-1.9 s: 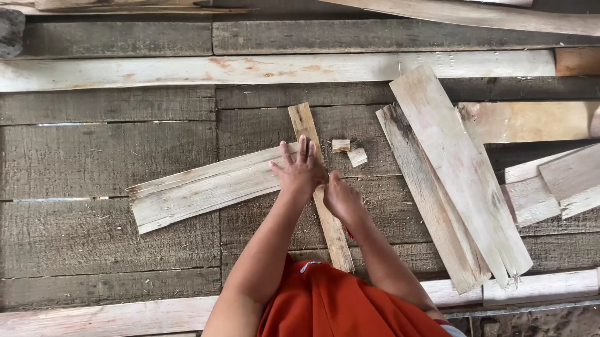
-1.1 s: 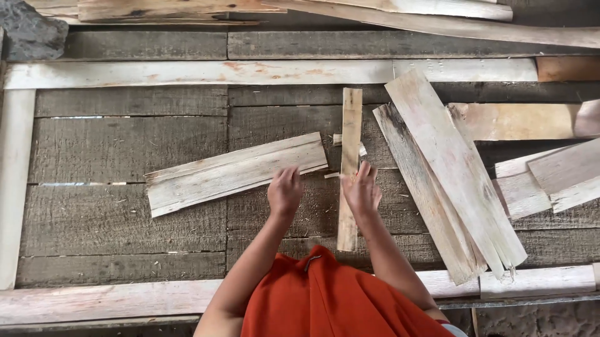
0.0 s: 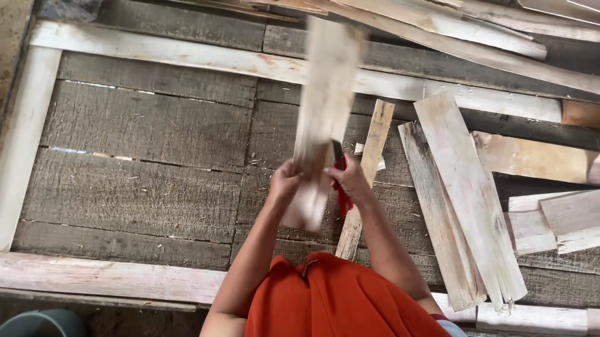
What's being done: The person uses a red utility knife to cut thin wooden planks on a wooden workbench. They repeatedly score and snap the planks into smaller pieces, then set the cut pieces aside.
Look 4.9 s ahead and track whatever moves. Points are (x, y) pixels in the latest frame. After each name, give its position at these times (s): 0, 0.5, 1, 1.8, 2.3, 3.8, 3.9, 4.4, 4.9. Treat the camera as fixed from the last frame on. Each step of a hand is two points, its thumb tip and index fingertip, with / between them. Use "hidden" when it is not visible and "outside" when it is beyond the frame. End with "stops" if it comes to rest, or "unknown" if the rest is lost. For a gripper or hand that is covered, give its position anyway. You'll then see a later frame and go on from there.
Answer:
red utility knife: (341, 178) (352, 178) (376, 174) (349, 179) (331, 180) (335, 187) (346, 182) (366, 176) (339, 142)
wide pale thin wooden plank: (323, 122) (302, 154) (299, 153) (261, 158) stops
narrow tan wooden straightedge: (366, 180) (366, 180) (370, 180) (346, 176) (329, 180) stops
left hand: (305, 176)/(307, 164) (317, 181)/(323, 152) (313, 168)/(318, 162) (306, 149)/(292, 128) (316, 157)/(315, 138) (325, 165)/(318, 141) (326, 166)/(319, 140) (325, 172)/(324, 143) (325, 174)/(323, 143)
right hand: (321, 172)/(330, 167) (345, 182)/(354, 178) (357, 182)/(379, 176) (334, 184)/(351, 168) (322, 189)/(337, 168) (319, 193)/(337, 168) (335, 185)/(349, 172) (359, 171)/(373, 160) (335, 151)/(340, 140)

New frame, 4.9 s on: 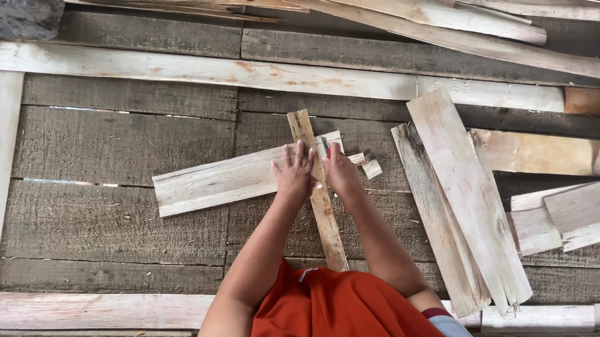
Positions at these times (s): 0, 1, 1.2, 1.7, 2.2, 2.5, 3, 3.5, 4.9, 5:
right hand: (324, 164)/(329, 150) (317, 175)/(321, 149) (326, 188)/(326, 162) (332, 217)/(331, 183) (320, 164)/(319, 143) (317, 158)/(315, 136) (318, 160)/(316, 138) (325, 183)/(324, 159) (319, 160)/(317, 137) (318, 163)/(318, 139)

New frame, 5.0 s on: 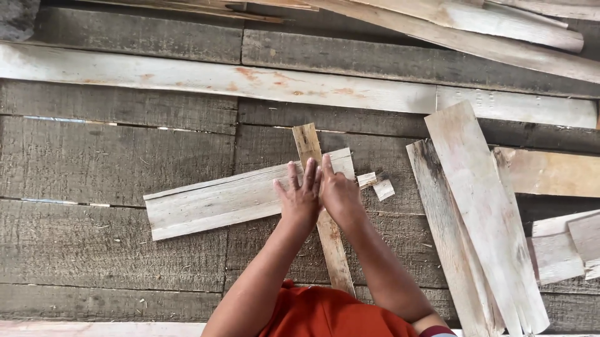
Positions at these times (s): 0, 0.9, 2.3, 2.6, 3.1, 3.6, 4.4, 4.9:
red utility knife: hidden hidden hidden hidden hidden hidden (311, 174) (344, 215)
wide pale thin wooden plank: (249, 195) (250, 197) (249, 196) (251, 197) (251, 197) (252, 198) (240, 201) (253, 178)
narrow tan wooden straightedge: (324, 211) (325, 215) (325, 215) (325, 216) (324, 216) (326, 217) (362, 206) (362, 206)
left hand: (317, 204)/(318, 173) (324, 208)/(319, 174) (323, 207)/(318, 171) (325, 210)/(318, 173) (326, 207)/(318, 171) (328, 210)/(320, 172) (285, 213)/(285, 213) (276, 220)/(263, 209)
right hand: (326, 185)/(325, 158) (345, 240)/(339, 202) (340, 224)/(335, 192) (344, 234)/(336, 196) (341, 243)/(336, 213) (324, 233)/(345, 212) (311, 193)/(307, 163) (326, 217)/(324, 210)

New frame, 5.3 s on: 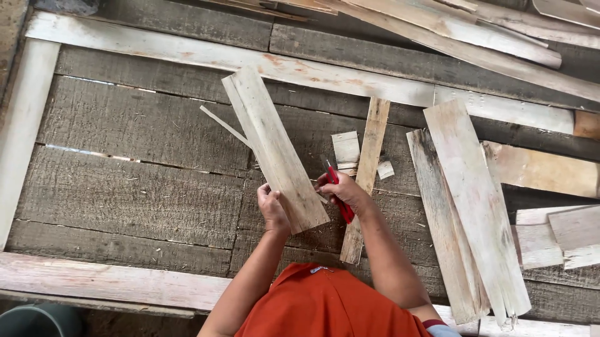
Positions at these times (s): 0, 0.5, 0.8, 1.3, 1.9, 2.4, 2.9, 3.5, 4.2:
red utility knife: (338, 192) (345, 188) (336, 176) (318, 181) (331, 183) (344, 190) (328, 194) (338, 192) (313, 154)
wide pale thin wooden plank: (276, 150) (299, 150) (272, 149) (253, 151) (286, 155) (286, 154) (288, 155) (291, 151) (288, 147)
long thin wood sliver: (242, 139) (252, 146) (240, 137) (287, 161) (301, 129) (324, 133) (326, 138) stops
left hand: (278, 195)/(272, 185) (302, 191)/(293, 180) (285, 191)/(274, 183) (267, 191)/(256, 184) (294, 198)/(271, 177) (311, 189)/(310, 166) (278, 176)/(269, 159) (292, 182)/(274, 165) (313, 185)/(304, 159)
right hand: (320, 191)/(319, 183) (328, 187)/(331, 176) (325, 187)/(326, 175) (313, 190)/(316, 187) (326, 190)/(328, 183) (340, 196)/(340, 192) (317, 207)/(325, 201) (320, 198)/(327, 189) (307, 165)/(315, 145)

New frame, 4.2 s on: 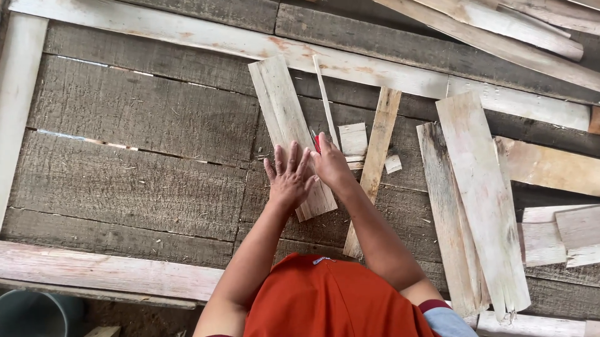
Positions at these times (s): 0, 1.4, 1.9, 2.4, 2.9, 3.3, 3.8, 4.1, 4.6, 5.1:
red utility knife: (318, 145) (331, 181) (343, 196) (331, 192) (304, 192) (277, 180) (243, 116) (237, 78) (214, 86) (220, 89)
wide pale thin wooden plank: (292, 138) (290, 138) (281, 148) (229, 150) (186, 160) (181, 139) (138, 82) (128, 61) (129, 60) (131, 57)
left hand: (317, 178)/(308, 151) (283, 178)/(289, 160) (291, 187)/(269, 171) (268, 193)/(258, 178) (220, 171)/(228, 168) (190, 154)/(188, 144) (128, 105)/(109, 97) (125, 85)/(103, 67) (150, 89)/(120, 64) (147, 80)/(119, 57)
right hand: (311, 157)/(320, 136) (319, 198)/(331, 185) (326, 220)/(331, 203) (321, 207)/(322, 197) (282, 194)/(293, 184) (258, 168)/(274, 158) (224, 106)/(241, 96) (218, 84)/(235, 74) (200, 98)/(221, 74) (207, 99)/(227, 75)

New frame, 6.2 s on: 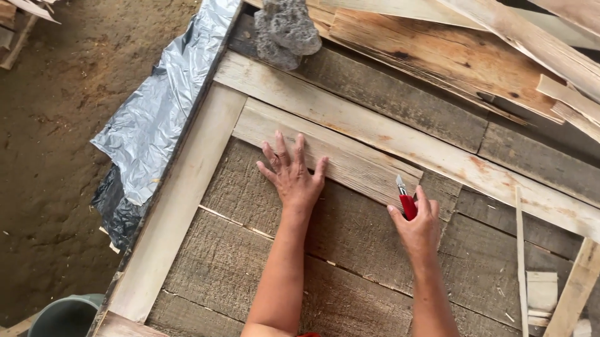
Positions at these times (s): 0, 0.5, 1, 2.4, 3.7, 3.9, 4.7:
red utility knife: (407, 203) (408, 203) (405, 195) (390, 195) (394, 198) stops
right hand: (389, 211)/(417, 190) (389, 210)/(419, 188) (390, 198)/(407, 178) (373, 206)/(395, 171) (380, 203)/(395, 174) stops

